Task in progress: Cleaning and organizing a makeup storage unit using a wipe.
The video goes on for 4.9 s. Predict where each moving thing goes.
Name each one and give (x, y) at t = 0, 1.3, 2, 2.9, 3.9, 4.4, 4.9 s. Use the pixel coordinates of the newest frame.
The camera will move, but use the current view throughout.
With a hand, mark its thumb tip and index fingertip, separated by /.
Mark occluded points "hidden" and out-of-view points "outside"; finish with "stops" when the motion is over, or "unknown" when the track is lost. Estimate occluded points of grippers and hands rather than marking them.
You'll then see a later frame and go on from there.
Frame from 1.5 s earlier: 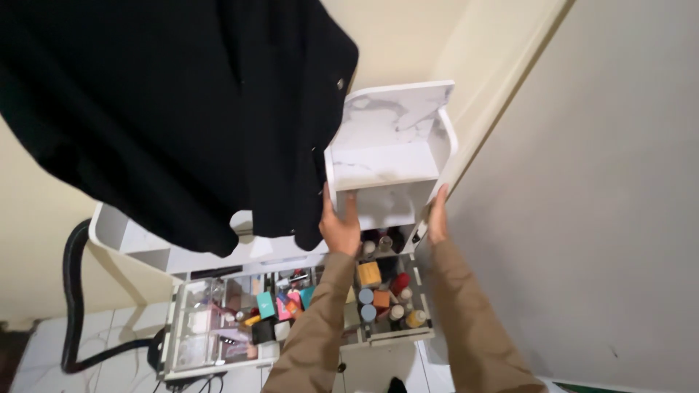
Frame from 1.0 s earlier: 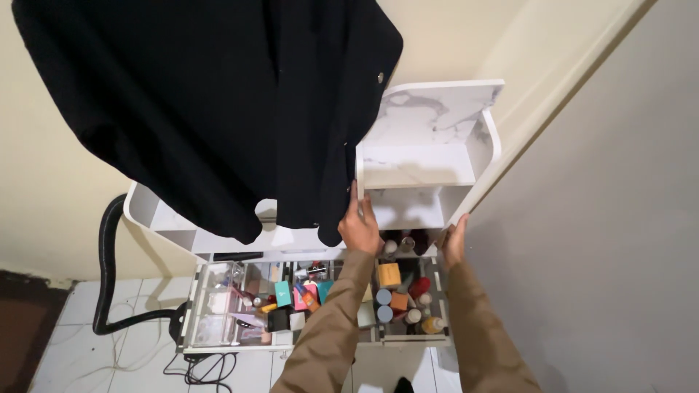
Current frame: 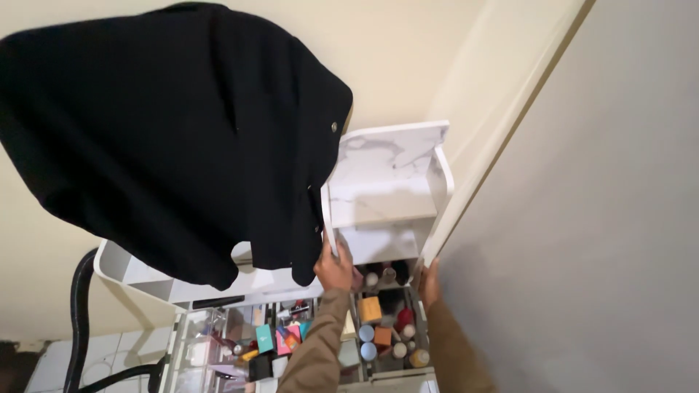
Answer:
beige cleaning wipe: hidden hidden (438, 151) (367, 180) (353, 254) (355, 252) (371, 255)
left hand: (339, 241)/(327, 225) (333, 241)/(322, 226) (345, 236)/(337, 221) (358, 255)/(350, 231) (344, 281)/(342, 268) (334, 290)/(333, 276) (323, 295)/(326, 280)
right hand: (438, 259)/(410, 257) (445, 215)/(432, 203) (445, 172)/(443, 151) (369, 197)/(369, 180) (358, 258)/(370, 248) (348, 260)/(350, 255) (342, 281)/(352, 254)

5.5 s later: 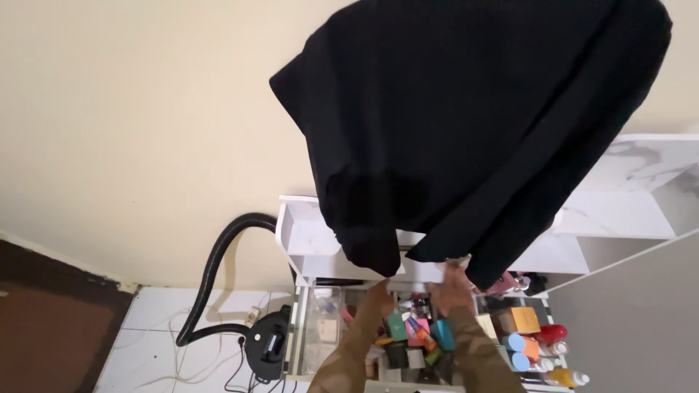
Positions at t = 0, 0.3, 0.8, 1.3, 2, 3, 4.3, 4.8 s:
beige cleaning wipe: (457, 262) (412, 248) (425, 253) (438, 258) (404, 263) hidden (345, 260) (326, 218)
left hand: (396, 288)/(389, 275) (390, 298)/(386, 295) (368, 283)/(358, 268) (356, 281)/(351, 266) (412, 284)/(410, 264) (358, 270)/(348, 251) (339, 252)/(340, 245) (299, 235)/(297, 227)
right hand: (423, 285)/(442, 262) (379, 288)/(396, 258) (387, 281)/(404, 252) (398, 284)/(418, 251) (415, 286)/(423, 262) (416, 292)/(429, 270) (348, 258)/(342, 258) (339, 229)/(330, 214)

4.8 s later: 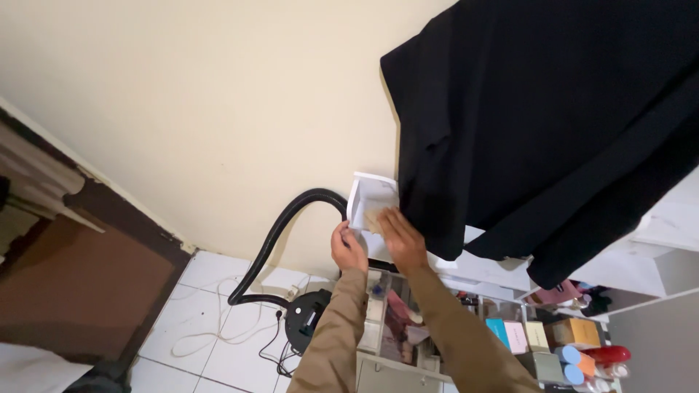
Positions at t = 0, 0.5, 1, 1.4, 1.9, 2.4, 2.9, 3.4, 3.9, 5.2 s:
beige cleaning wipe: (377, 217) (393, 206) (386, 205) (382, 207) (372, 185) (370, 179) (392, 187) (406, 195) (369, 191) hidden
left hand: (346, 229)/(345, 222) (351, 227)/(352, 221) (349, 213)/(350, 207) (359, 199)/(357, 200) (360, 195)/(361, 191) (360, 195)/(359, 191) (359, 195)/(359, 191) (359, 195)/(358, 192) (358, 200)/(356, 197) (354, 263)/(344, 243)
right hand: (388, 231)/(381, 214) (375, 238)/(398, 203) (380, 230)/(394, 200) (368, 225)/(366, 204) (374, 187)/(360, 187) (375, 180)/(357, 183) (448, 182)/(428, 170) (431, 179)/(433, 170) (349, 186)/(361, 188) (376, 238)/(371, 237)

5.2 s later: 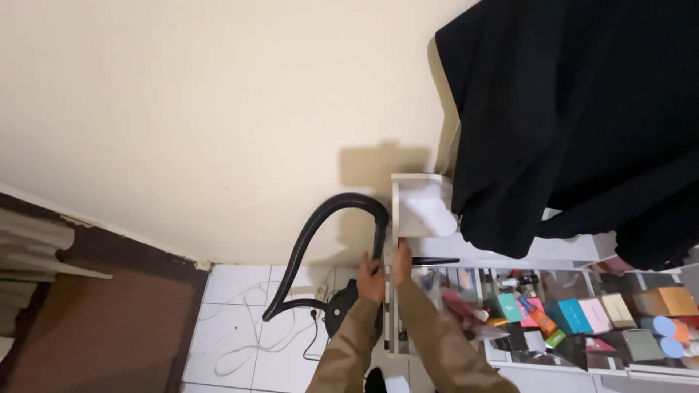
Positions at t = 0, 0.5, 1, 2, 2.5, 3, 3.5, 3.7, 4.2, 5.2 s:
beige cleaning wipe: hidden hidden (373, 253) (391, 226) hidden hidden hidden (366, 236) (423, 259) (572, 365)
left hand: (381, 268)/(365, 249) (381, 266)/(379, 258) (370, 250)/(373, 252) (379, 238)/(393, 224) (385, 254)/(397, 252) (379, 265)/(393, 265) (362, 246)/(379, 242) (376, 243)/(376, 236) (416, 257)/(419, 250) (555, 348)/(549, 331)
right hand: (399, 238)/(392, 236) (388, 253)/(394, 240) (403, 259)/(393, 256) (474, 281)/(453, 275) (488, 305)/(467, 296) (509, 342)/(487, 331) (443, 288)/(425, 283) (428, 283)/(410, 279) (447, 261)/(434, 251) (605, 382)/(594, 374)

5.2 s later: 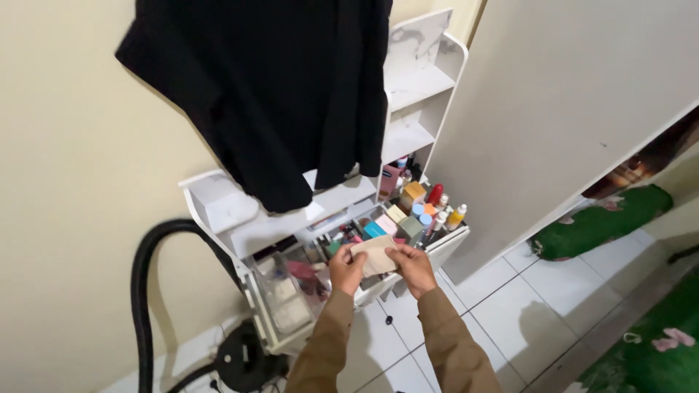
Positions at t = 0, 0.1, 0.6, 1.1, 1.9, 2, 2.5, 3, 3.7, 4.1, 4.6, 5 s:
beige cleaning wipe: (375, 255) (386, 260) (361, 274) (288, 376) (259, 325) (258, 323) hidden hidden hidden hidden hidden hidden
clear plastic organizer box: (283, 293) (283, 293) (283, 293) (283, 293) (283, 293) (283, 293) (283, 293) (283, 293) (283, 293) (283, 293) (283, 293) (315, 294)
left hand: (364, 252)/(359, 245) (373, 260)/(367, 248) (348, 281)/(345, 272) (264, 380)/(263, 376) (258, 331)/(241, 326) (254, 331)/(238, 326) (255, 325)/(244, 313) (296, 284)/(290, 278) (374, 269)/(372, 261) (373, 271)/(371, 262) (349, 294)/(307, 296) (345, 306)/(303, 326)
right hand: (388, 251)/(384, 252) (394, 245)/(389, 243) (366, 279)/(360, 279) (275, 350)/(278, 375) (270, 316)/(259, 313) (267, 315)/(257, 310) (289, 303)/(280, 299) (303, 280)/(294, 282) (378, 264)/(371, 261) (381, 264)/(374, 262) (374, 238)/(367, 237) (360, 231)/(353, 230)

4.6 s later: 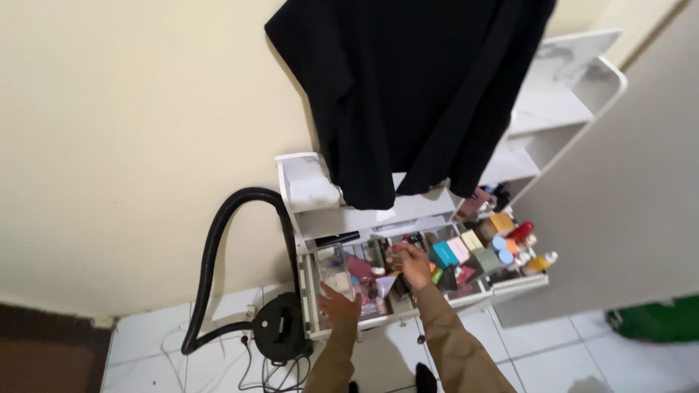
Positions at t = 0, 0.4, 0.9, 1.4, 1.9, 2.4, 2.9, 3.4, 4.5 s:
clear plastic organizer box: (335, 277) (341, 276) (366, 249) (396, 213) (412, 222) (407, 221) (404, 218) (396, 206) (396, 206)
pink cosmetic tube: (360, 267) (360, 267) (360, 267) (360, 267) (360, 267) (360, 267) (360, 267) (360, 267) (286, 240)
left hand: (360, 293)/(320, 282) (353, 304)/(308, 309) (351, 294)/(320, 263) (373, 239)/(337, 214) (381, 234)/(367, 237) (381, 221)/(369, 223) (387, 226)/(371, 222) (331, 244)/(329, 236) (288, 234)/(280, 236)
right hand: (400, 248)/(393, 244) (389, 236)/(382, 233) (373, 231)/(373, 224) (419, 214)/(416, 215) (433, 226)/(437, 226) (431, 225)/(440, 217) (436, 219)/(439, 214) (366, 245)/(367, 245) (371, 256)/(369, 256)

